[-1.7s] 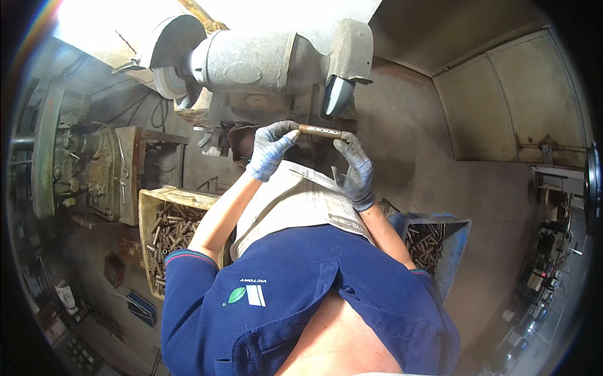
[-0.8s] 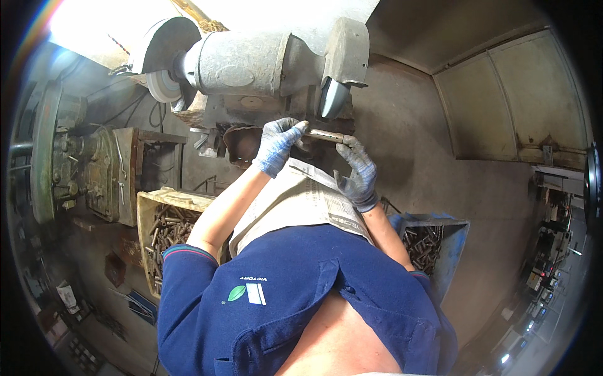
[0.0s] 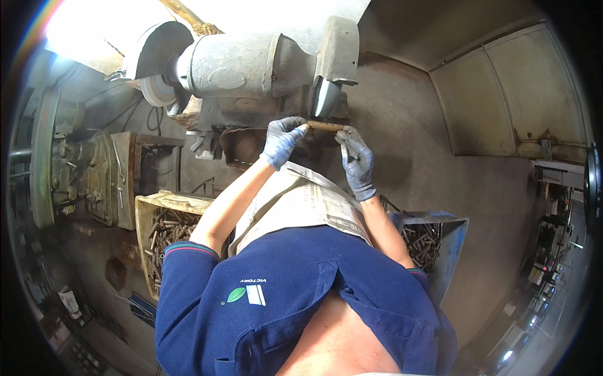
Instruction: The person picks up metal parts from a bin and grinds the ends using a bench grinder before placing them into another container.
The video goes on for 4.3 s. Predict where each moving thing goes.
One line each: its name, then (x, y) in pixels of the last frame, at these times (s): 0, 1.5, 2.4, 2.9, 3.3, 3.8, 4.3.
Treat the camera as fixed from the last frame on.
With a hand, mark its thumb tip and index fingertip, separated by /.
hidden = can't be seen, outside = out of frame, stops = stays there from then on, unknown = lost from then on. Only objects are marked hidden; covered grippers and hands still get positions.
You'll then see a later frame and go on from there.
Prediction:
perforated metal tube: (326, 126) (311, 119) (356, 175) (421, 264) hidden hidden hidden
left hand: (305, 126)/(308, 125) (298, 117)/(300, 118) (336, 164)/(342, 160) (289, 162)/(291, 159) (236, 178)/(238, 175) (178, 230)/(178, 224) (187, 227)/(187, 223)
right hand: (344, 144)/(340, 134) (329, 130)/(325, 126) (343, 213)/(363, 193) (417, 260)/(429, 258) (383, 195)/(384, 188) (361, 176)/(361, 170) (368, 184)/(366, 179)

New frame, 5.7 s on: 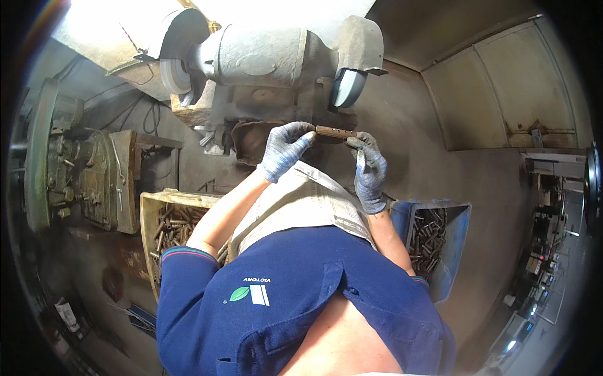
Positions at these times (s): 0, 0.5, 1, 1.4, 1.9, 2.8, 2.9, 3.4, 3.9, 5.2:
perforated metal tube: (335, 133) (339, 123) (344, 116) (345, 115) (326, 112) (325, 111) (322, 110) (337, 124) (347, 127) (345, 114)
left hand: (314, 136)/(315, 130) (322, 121)/(323, 119) (331, 115)/(333, 114) (330, 112)/(333, 112) (315, 110)/(317, 110) (310, 109)/(312, 110) (307, 109)/(309, 110) (314, 130)/(316, 125) (326, 117)/(327, 120) (328, 113)/(330, 113)
right hand: (357, 150)/(351, 140) (356, 140)/(353, 133) (359, 129)/(356, 124) (360, 126)/(355, 121) (345, 122)/(340, 119) (343, 121)/(335, 120) (341, 122)/(333, 121) (359, 144)/(354, 131) (363, 159)/(361, 138) (359, 128)/(355, 122)

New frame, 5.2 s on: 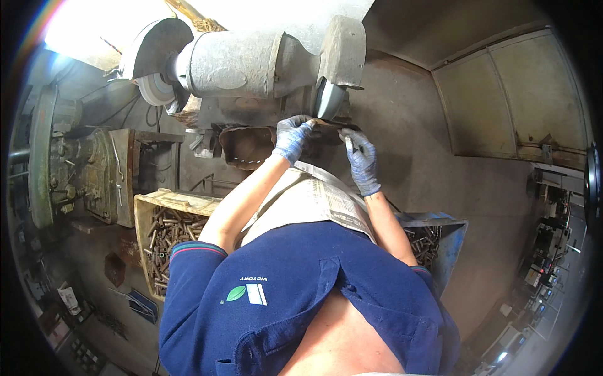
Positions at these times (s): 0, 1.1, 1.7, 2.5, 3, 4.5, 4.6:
perforated metal tube: (332, 123) (309, 118) (328, 147) (424, 269) hidden hidden hidden
perforated metal tube: hidden hidden hidden hidden hidden (226, 167) (251, 164)
left hand: (314, 121)/(316, 122) (296, 116)/(298, 117) (304, 147)/(308, 139) (275, 162)/(279, 159) (200, 196)/(201, 192) (218, 166)/(219, 154) (234, 155)/(233, 151)
right hand: (346, 139)/(343, 132) (328, 131)/(323, 125) (341, 177)/(344, 161) (424, 265)/(428, 262) (373, 191)/(371, 185) (283, 202)/(275, 183) (278, 210)/(272, 187)

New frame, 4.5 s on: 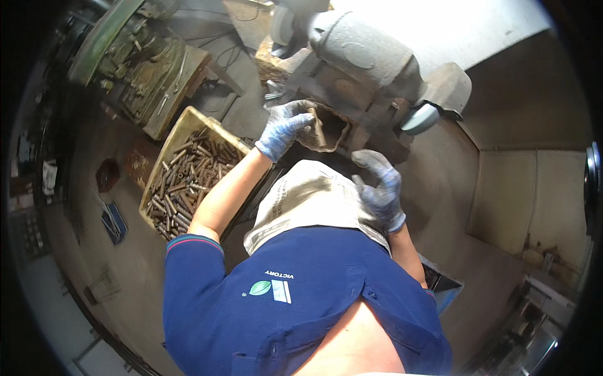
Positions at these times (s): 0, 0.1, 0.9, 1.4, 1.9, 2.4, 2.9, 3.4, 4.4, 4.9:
perforated metal tube: (316, 122) (343, 131) (388, 148) (397, 145) (405, 145) (387, 130) (397, 138) (386, 126) (404, 142) (402, 142)
left hand: (311, 116)/(314, 109) (331, 116)/(329, 113) (373, 138)/(376, 137) (384, 136)/(386, 138) (393, 136)/(395, 136) (379, 122)/(380, 124) (388, 129)/(389, 131) (372, 119)/(374, 119) (389, 130)/(389, 132) (388, 134)/(389, 133)
right hand: (354, 177)/(358, 157) (346, 182)/(354, 158) (394, 169)/(398, 160) (402, 165)/(403, 158) (413, 162)/(413, 156) (398, 149)/(395, 143) (405, 154)/(401, 151) (395, 148)/(394, 141) (405, 171)/(412, 157) (405, 164)/(410, 155)

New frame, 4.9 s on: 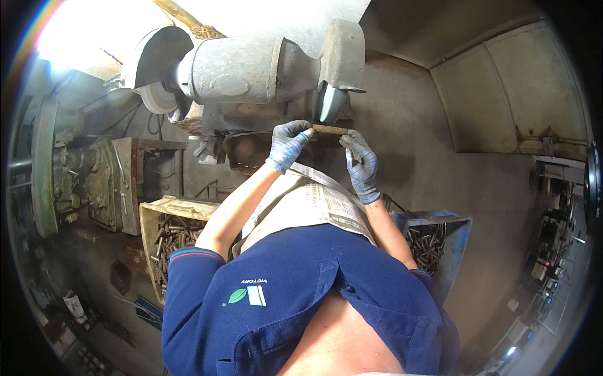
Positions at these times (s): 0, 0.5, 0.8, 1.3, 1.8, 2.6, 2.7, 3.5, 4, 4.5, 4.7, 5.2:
perforated metal tube: (330, 130) (331, 127) (312, 123) (319, 124) (318, 138) hidden hidden hidden hidden hidden hidden hidden
perforated metal tube: hidden hidden hidden hidden hidden hidden hidden hidden hidden (215, 188) (259, 170) (312, 161)
left hand: (311, 130)/(312, 128) (314, 126)/(316, 124) (300, 123)/(301, 122) (303, 121)/(304, 123) (299, 142)/(298, 133) (261, 166)/(262, 162) (247, 172)/(248, 169) (171, 261)/(168, 256) (164, 259)/(162, 258) (193, 194)/(198, 189) (239, 166)/(247, 164) (294, 156)/(301, 153)
right hand: (344, 149)/(344, 138) (344, 141)/(343, 136) (329, 138)/(329, 134) (333, 136)/(331, 132) (331, 161)/(332, 147) (424, 238)/(429, 234) (411, 212)/(414, 206) (366, 163)/(364, 157) (367, 172)/(364, 166) (304, 191)/(297, 180) (286, 200)/(280, 180) (323, 181)/(322, 171)

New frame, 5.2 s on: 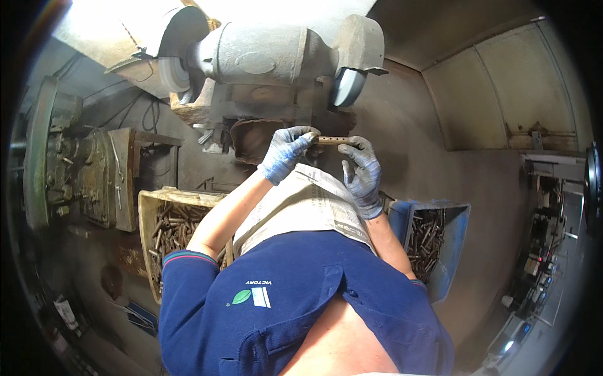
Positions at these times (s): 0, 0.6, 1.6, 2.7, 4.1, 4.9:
perforated metal tube: (331, 140) (340, 123) (325, 111) (321, 114) (342, 115) (343, 115)
left hand: (314, 135)/(319, 133) (321, 122)/(323, 120) (313, 110)/(315, 110) (305, 113)/(307, 113) (329, 112)/(331, 111) (329, 110)/(331, 111)
right hand: (342, 158)/(342, 149) (357, 139)/(350, 132) (343, 124)/(338, 118) (340, 131)/(336, 121) (361, 126)/(356, 121) (360, 126)/(353, 125)

